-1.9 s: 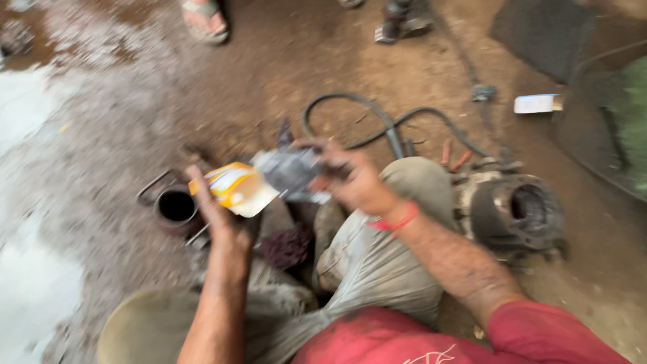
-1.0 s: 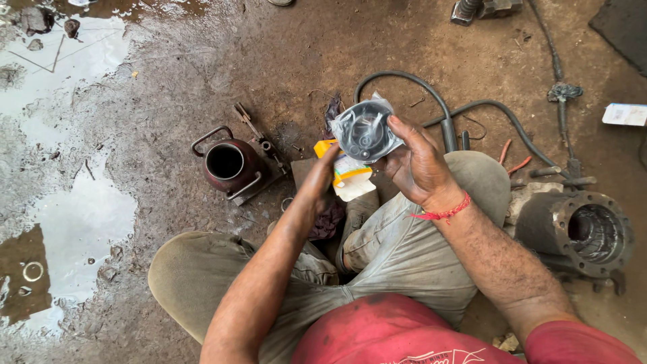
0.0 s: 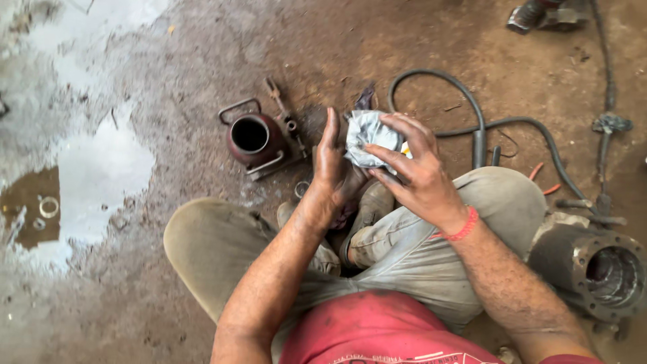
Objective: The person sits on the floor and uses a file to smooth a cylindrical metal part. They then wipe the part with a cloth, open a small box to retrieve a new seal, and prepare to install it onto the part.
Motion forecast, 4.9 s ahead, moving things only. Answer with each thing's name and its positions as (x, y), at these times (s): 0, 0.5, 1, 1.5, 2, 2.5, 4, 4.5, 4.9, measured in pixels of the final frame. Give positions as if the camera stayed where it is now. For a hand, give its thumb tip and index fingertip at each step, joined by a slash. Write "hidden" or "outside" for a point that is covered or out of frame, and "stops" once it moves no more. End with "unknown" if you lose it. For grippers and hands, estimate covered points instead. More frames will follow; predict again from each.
clear plastic bag: (373, 140) (365, 145) (370, 161) (374, 161) (371, 153) (352, 135) (362, 140) (363, 135) (370, 137)
large black rubber seal ring: (372, 140) (363, 143) (370, 161) (374, 160) (365, 152) (350, 136) (361, 142) (362, 140) (367, 140)
cylindrical metal plunger rod: hidden hidden (357, 128) (344, 129) (331, 130) (319, 131) (330, 130) (328, 124) (331, 121)
left hand: (326, 109)/(376, 112) (339, 124)/(357, 122) (345, 126)/(377, 137) (357, 134)/(381, 138) (342, 125)/(368, 131) (317, 126)/(340, 119) (343, 127)/(352, 121) (347, 128)/(351, 120) (358, 126)/(357, 121)
right hand: (374, 172)/(369, 146) (385, 147)/(392, 123) (399, 135)/(401, 129) (393, 135)/(402, 134) (411, 126)/(405, 127) (371, 165)/(377, 157) (393, 147)/(395, 141) (385, 144)/(387, 129) (398, 135)/(399, 134)

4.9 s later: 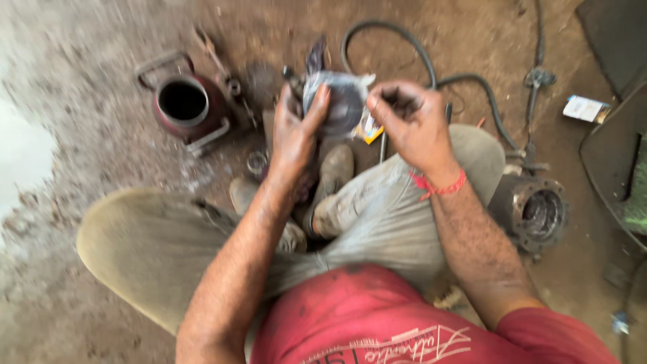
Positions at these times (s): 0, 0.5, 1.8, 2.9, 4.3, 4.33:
clear plastic bag: (339, 103) (332, 118) (317, 105) (332, 113) (325, 110) (325, 110)
large black rubber seal ring: (336, 106) (329, 119) (310, 104) (326, 109) stops
cylindrical metal plunger rod: (292, 83) (290, 90) (270, 86) (284, 79) stops
left hand: (325, 90)/(323, 83) (324, 98)/(318, 94) (289, 78)/(300, 80) (320, 88)/(313, 87) (300, 79)/(312, 85) (300, 79)/(311, 85)
right hand: (370, 101)/(371, 100) (357, 118)/(366, 128) (346, 131)/(347, 137) (365, 115)/(366, 129) (340, 137)/(349, 136) (340, 136)/(349, 137)

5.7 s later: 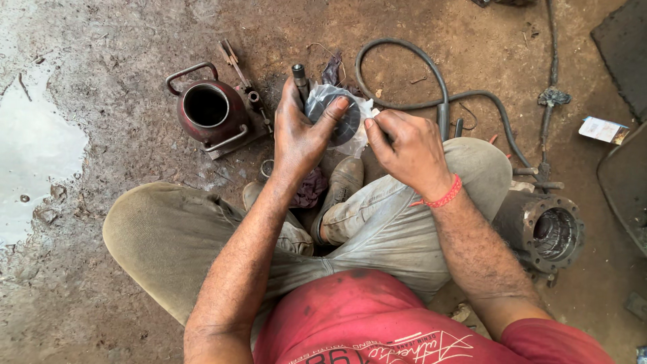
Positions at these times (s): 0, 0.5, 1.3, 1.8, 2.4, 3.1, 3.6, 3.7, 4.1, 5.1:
clear plastic bag: (340, 117) (341, 117) (340, 112) (339, 116) (374, 130) (367, 126) (362, 122) (362, 125) (360, 124) (354, 117)
cylindrical metal plunger rod: (301, 84) (292, 83) (284, 79) (291, 83) (291, 91) (348, 110) (347, 113) (351, 118) (339, 114) (342, 118)
left hand: (344, 101)/(317, 78) (331, 96)/(315, 92) (320, 85)/(309, 85) (322, 88)/(317, 87) (334, 91)/(311, 96) (354, 124)/(346, 125) (361, 125)/(350, 128) (356, 129)/(345, 126) (345, 127)/(342, 121) (351, 127)/(348, 130)
right hand: (369, 124)/(378, 129) (386, 117)/(386, 136) (369, 133)/(374, 150) (369, 138)/(378, 155) (381, 129)/(381, 120) (381, 120)/(378, 118) (370, 122)/(371, 118) (374, 120)/(377, 116) (374, 122)/(380, 116) (359, 141)/(362, 114)

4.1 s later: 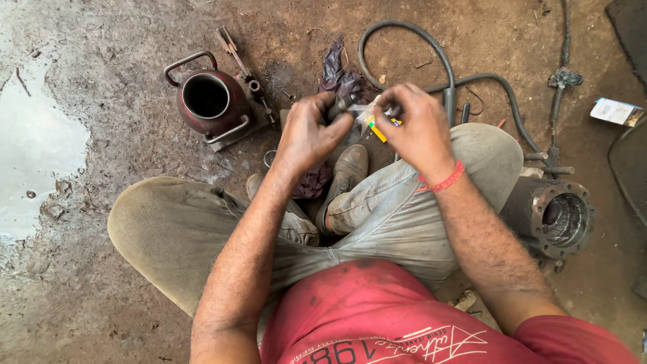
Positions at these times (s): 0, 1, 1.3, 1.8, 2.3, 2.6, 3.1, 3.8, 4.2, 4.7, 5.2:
clear plastic bag: (362, 113) (355, 106) (361, 103) (356, 98) (347, 110) (352, 110) (334, 102) (348, 98) (344, 101) stops
large black rubber seal ring: hidden hidden hidden (344, 99) (340, 110) (344, 109) (352, 102) (425, 56) (419, 70) (414, 75) (413, 70)
cylindrical metal plunger rod: (340, 103) (343, 107) (349, 106) (299, 84) (295, 96) (297, 98) (282, 98) (288, 100) stops
left hand: (346, 117)/(343, 111) (353, 116)/(350, 120) (359, 111)/(358, 111) (315, 69)/(333, 81) (317, 80)/(327, 83) (320, 81)/(332, 85) (299, 77)/(322, 77) (301, 83)/(321, 82) (304, 80)/(323, 79) stops
right hand: (377, 110)/(382, 105) (361, 130)/(363, 103) (361, 132)/(354, 116) (363, 112)/(365, 92) (351, 122)/(355, 99) (349, 126)/(360, 94) (360, 116)/(362, 95) (446, 62)/(434, 53) (459, 60)/(435, 82) (458, 58)/(431, 84) (455, 52)/(428, 83)

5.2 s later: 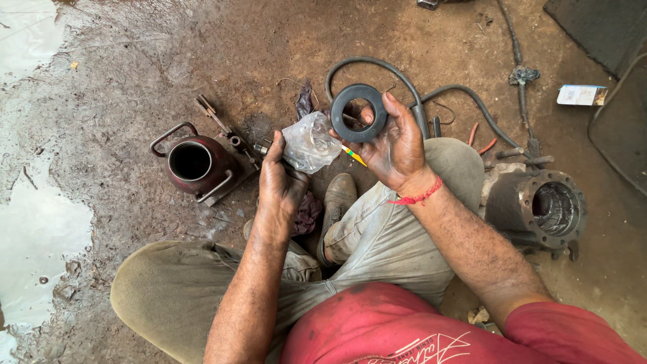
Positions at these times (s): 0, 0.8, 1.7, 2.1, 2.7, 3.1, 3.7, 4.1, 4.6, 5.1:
clear plastic bag: (310, 143) (316, 137) (83, 204) (91, 203) (102, 193) (153, 155) (380, 96) (399, 106) (369, 108) (331, 140)
large black rubber seal ring: (359, 113) (349, 111) (197, 185) (197, 184) (194, 181) (189, 114) (400, 45) (415, 85) (387, 87) (345, 92)
cylindrical metal plunger rod: (264, 151) (268, 147) (37, 234) (40, 234) (51, 225) (98, 186) (291, 151) (277, 142) (287, 140) (291, 144)
left hand: (274, 133)/(292, 129) (276, 124)/(301, 118) (31, 210)/(40, 186) (38, 209)/(45, 193) (49, 206)/(64, 182) (95, 166)/(120, 140) (300, 140)/(301, 130) (286, 138)/(287, 130) (301, 139)/(301, 142) (305, 137)/(305, 139)
right hand: (392, 92)/(374, 122) (339, 135)/(350, 109) (213, 214)/(212, 193) (204, 203)/(208, 191) (204, 198)/(207, 191) (208, 139)/(199, 118) (396, 82)/(413, 62) (407, 100)/(417, 88) (379, 104)/(393, 95) (353, 93)/(344, 94)

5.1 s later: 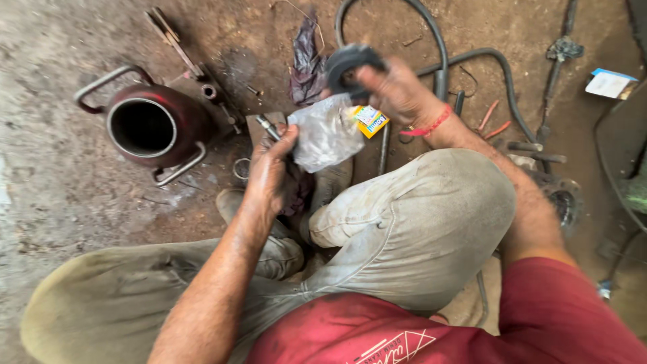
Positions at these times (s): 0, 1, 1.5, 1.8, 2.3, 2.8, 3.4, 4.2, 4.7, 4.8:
small yellow and white box: (370, 119) (387, 40) (388, 9) (390, 29) stops
clear plastic bag: (326, 133) (316, 142) (314, 126) (314, 135) (341, 168) (360, 155) (359, 169) (351, 160) (354, 165) (354, 167)
large black rubber seal ring: (355, 72) (403, 36) (401, 15) hidden hidden hidden hidden hidden hidden hidden
cylindrical metal plunger rod: (273, 131) (277, 121) (269, 97) (265, 113) (260, 154) (262, 163) (253, 167) stops
left hand: (292, 126)/(292, 126) (295, 125)/(297, 120) (290, 105)/(294, 96) (281, 115)/(283, 108) (313, 178)/(282, 131) (302, 169)/(297, 126) (307, 167)/(300, 139) (299, 167)/(292, 132) (303, 166)/(292, 136) (303, 168)/(290, 138)
right hand: (366, 79)/(351, 71) (382, 57)/(402, 31) (378, 38)/(401, 4) (409, 83)/(398, 65) (351, 198)/(333, 174) (344, 181)/(365, 148) (337, 196)/(346, 155) (346, 178)/(337, 157) (328, 202)/(335, 160) (327, 202)/(337, 157)

